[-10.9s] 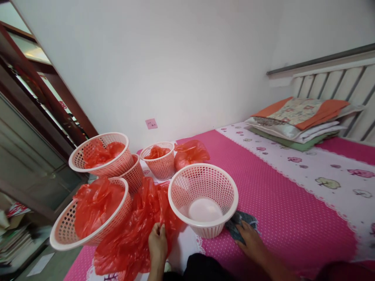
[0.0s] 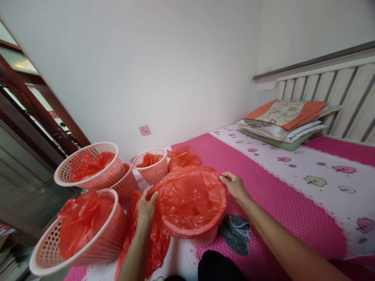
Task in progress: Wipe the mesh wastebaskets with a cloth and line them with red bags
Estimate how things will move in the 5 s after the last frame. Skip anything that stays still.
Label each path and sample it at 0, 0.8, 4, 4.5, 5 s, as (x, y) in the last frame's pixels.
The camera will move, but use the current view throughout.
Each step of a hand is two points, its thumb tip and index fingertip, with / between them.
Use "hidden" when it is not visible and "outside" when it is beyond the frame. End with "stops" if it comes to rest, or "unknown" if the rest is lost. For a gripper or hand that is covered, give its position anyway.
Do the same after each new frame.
pink mesh wastebasket: (196, 219) (192, 211) (193, 215) (194, 210) (192, 214)
red plastic bag: (190, 200) (190, 201) (192, 212) (193, 205) (191, 208)
left hand: (157, 191)/(150, 186) (161, 188)/(160, 187) (164, 207)/(163, 208) (173, 236)/(170, 231) (159, 234)/(157, 233)
right hand: (219, 177)/(220, 179) (208, 170)/(207, 168) (211, 172)/(206, 180) (220, 198)/(217, 196) (228, 191)/(227, 188)

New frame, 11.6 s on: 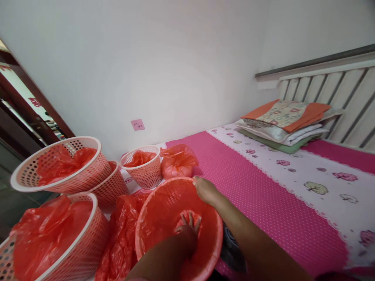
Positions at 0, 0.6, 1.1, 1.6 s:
left hand: (204, 266)/(200, 223) (208, 253)/(200, 222) (194, 226)/(194, 213) (164, 268)/(165, 258)
right hand: (195, 184)/(193, 187) (196, 187)/(196, 192) (198, 180)/(198, 176) (224, 248)/(218, 240)

